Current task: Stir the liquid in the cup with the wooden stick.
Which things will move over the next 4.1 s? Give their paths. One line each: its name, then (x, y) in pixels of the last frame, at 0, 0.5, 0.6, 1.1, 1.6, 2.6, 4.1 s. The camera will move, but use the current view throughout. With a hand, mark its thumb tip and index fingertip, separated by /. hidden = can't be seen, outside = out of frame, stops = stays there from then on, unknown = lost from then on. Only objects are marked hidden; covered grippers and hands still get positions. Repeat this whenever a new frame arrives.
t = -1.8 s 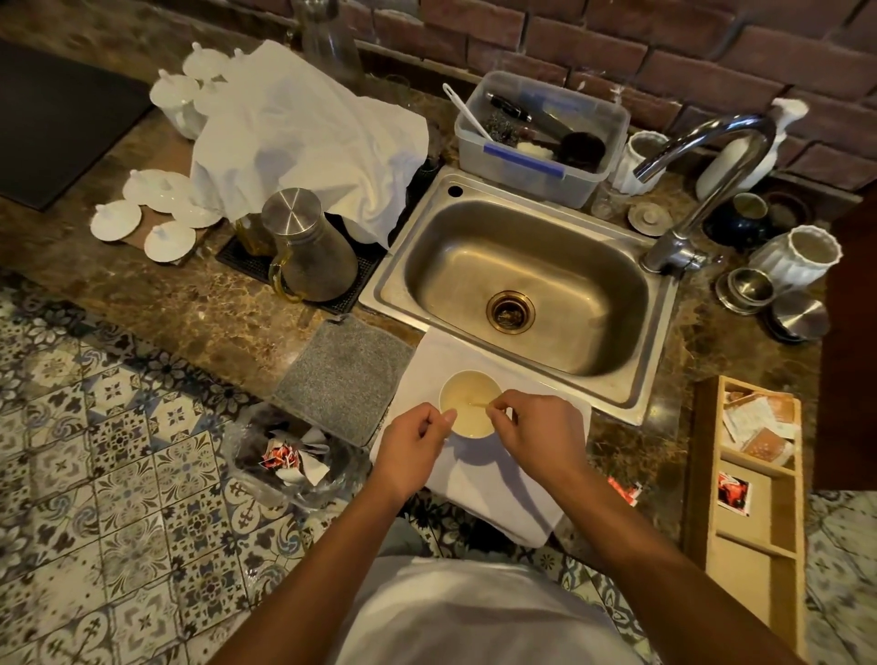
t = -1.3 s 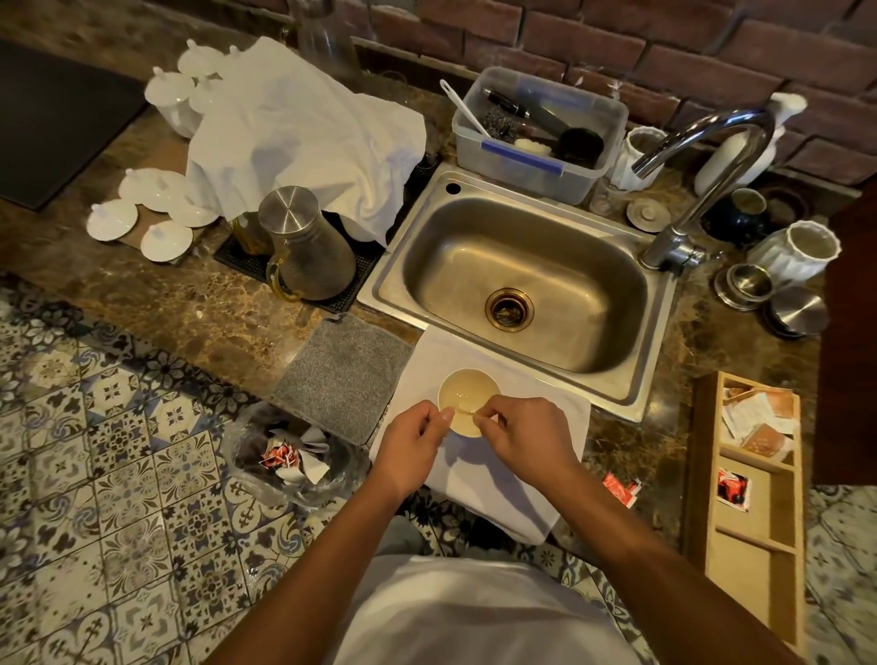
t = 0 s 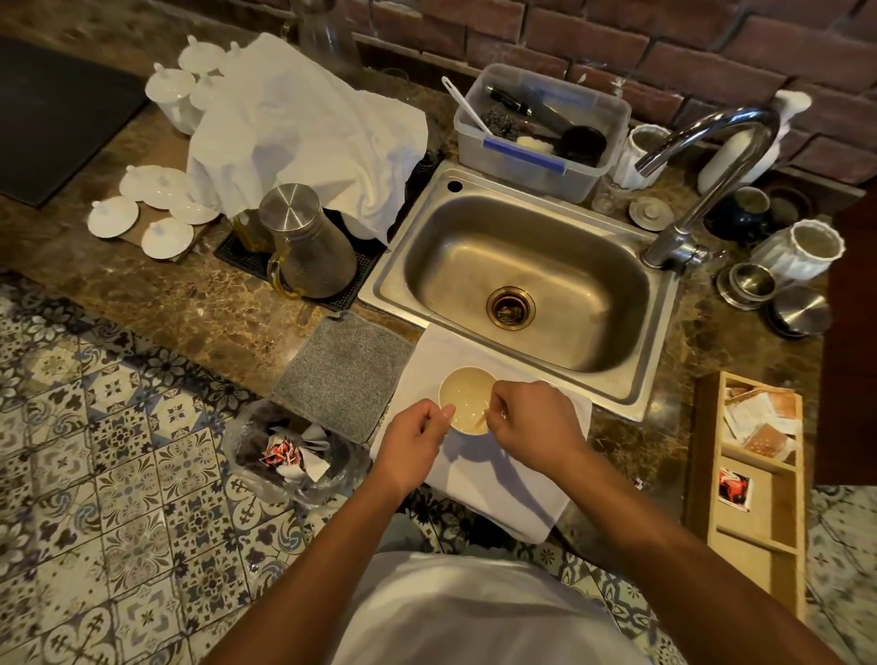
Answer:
wooden stir stick: (484, 417) (467, 399) (468, 402) (477, 397) (465, 412) (479, 398) (474, 401)
right hand: (491, 404)/(496, 409) (472, 395)/(480, 400) (469, 397)/(477, 399) (485, 389)/(491, 389) (467, 403)/(474, 407) (491, 405)/(488, 398) (492, 394)/(497, 398)

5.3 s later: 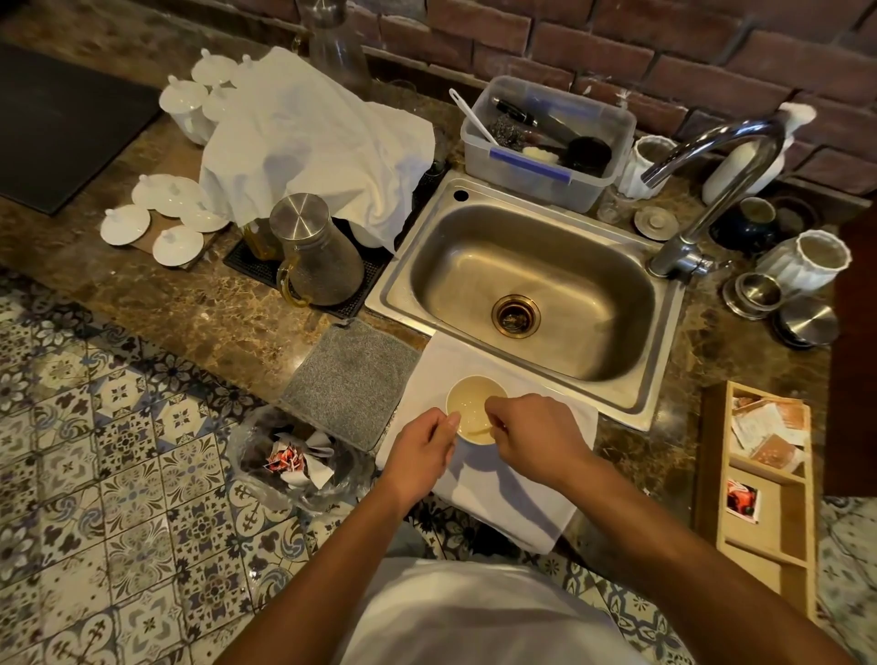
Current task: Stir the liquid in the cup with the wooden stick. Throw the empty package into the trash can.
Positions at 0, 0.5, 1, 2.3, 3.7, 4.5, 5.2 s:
wooden stir stick: (481, 431) (483, 408) (495, 398) (609, 392) (529, 452) stops
left hand: (457, 416)/(449, 447) (456, 415)/(448, 445) (454, 415)/(449, 446) (454, 416)/(453, 448) (459, 416)/(442, 446) (469, 450)/(477, 480) (612, 515)/(601, 501)
right hand: (499, 426)/(501, 427) (490, 404)/(497, 404) (505, 394)/(513, 399) (644, 444)/(625, 441) (527, 495)/(530, 517) (581, 503)/(580, 523) (649, 505)/(653, 489)

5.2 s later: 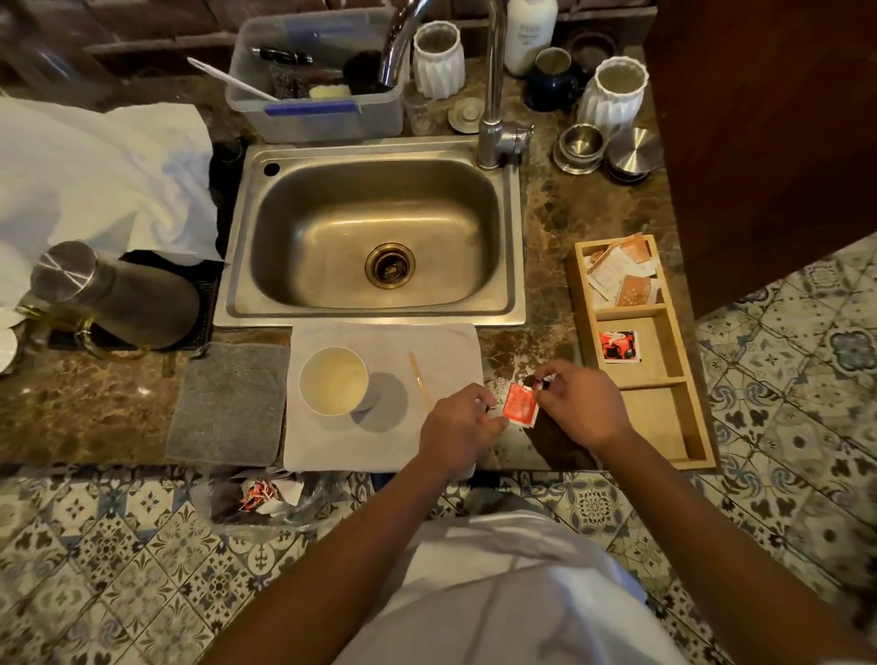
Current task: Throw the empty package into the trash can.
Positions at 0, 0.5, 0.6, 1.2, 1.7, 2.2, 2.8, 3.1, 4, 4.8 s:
empty red sachet: (519, 404) (521, 403) (522, 404) (523, 405) (521, 404) (456, 359) (264, 430) (171, 490) (56, 594) (138, 556)
torn red sachet strip: (537, 388) (538, 386) (538, 386) (537, 390) (537, 379) (491, 296) (299, 374) (210, 428) (87, 549) (172, 518)
left hand: (506, 416)/(494, 407) (509, 402)/(493, 386) (510, 402)/(493, 389) (515, 402)/(498, 402) (509, 402)/(501, 413) (443, 368)/(449, 387) (253, 447)/(268, 461) (159, 510)/(179, 522) (50, 615)/(71, 617) (131, 573)/(140, 573)
right hand: (535, 391)/(536, 375) (545, 380)/(536, 375) (544, 378)/(538, 375) (540, 379)/(540, 375) (546, 365)/(546, 371) (507, 294)/(509, 304) (316, 371)/(322, 378) (225, 426)/(230, 433) (97, 537)/(95, 546) (175, 510)/(178, 515)

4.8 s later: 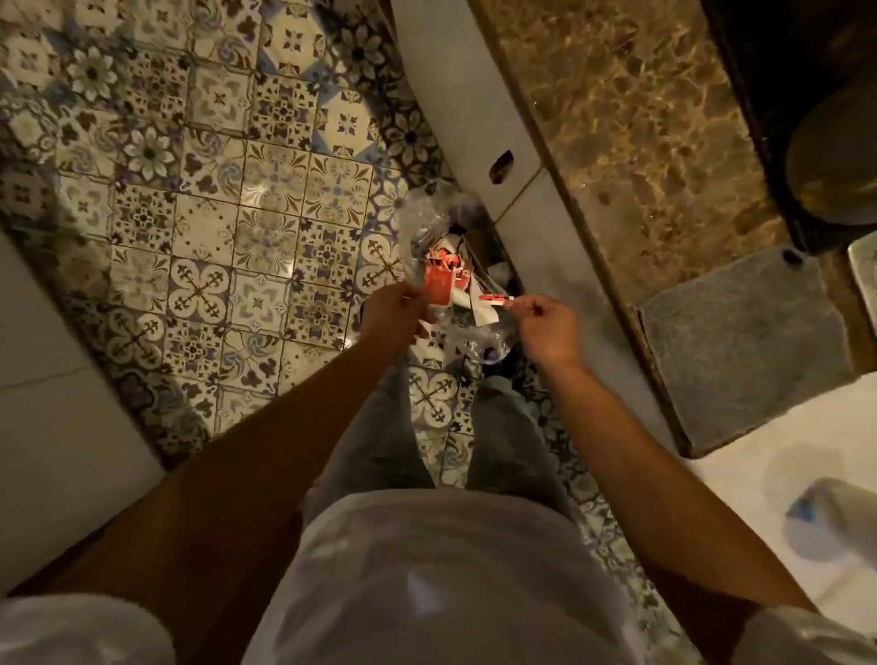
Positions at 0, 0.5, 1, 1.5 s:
empty red sachet: (437, 285) (429, 267) (442, 270) (456, 278)
torn red sachet strip: (496, 299) (459, 297) (466, 282) (469, 278)
left hand: (424, 295)/(429, 304) (418, 269)/(416, 281) (434, 267)/(429, 282) (450, 267)/(440, 273)
right hand: (513, 303)/(506, 306) (471, 298)/(470, 306) (479, 283)/(487, 291) (472, 278)/(480, 288)

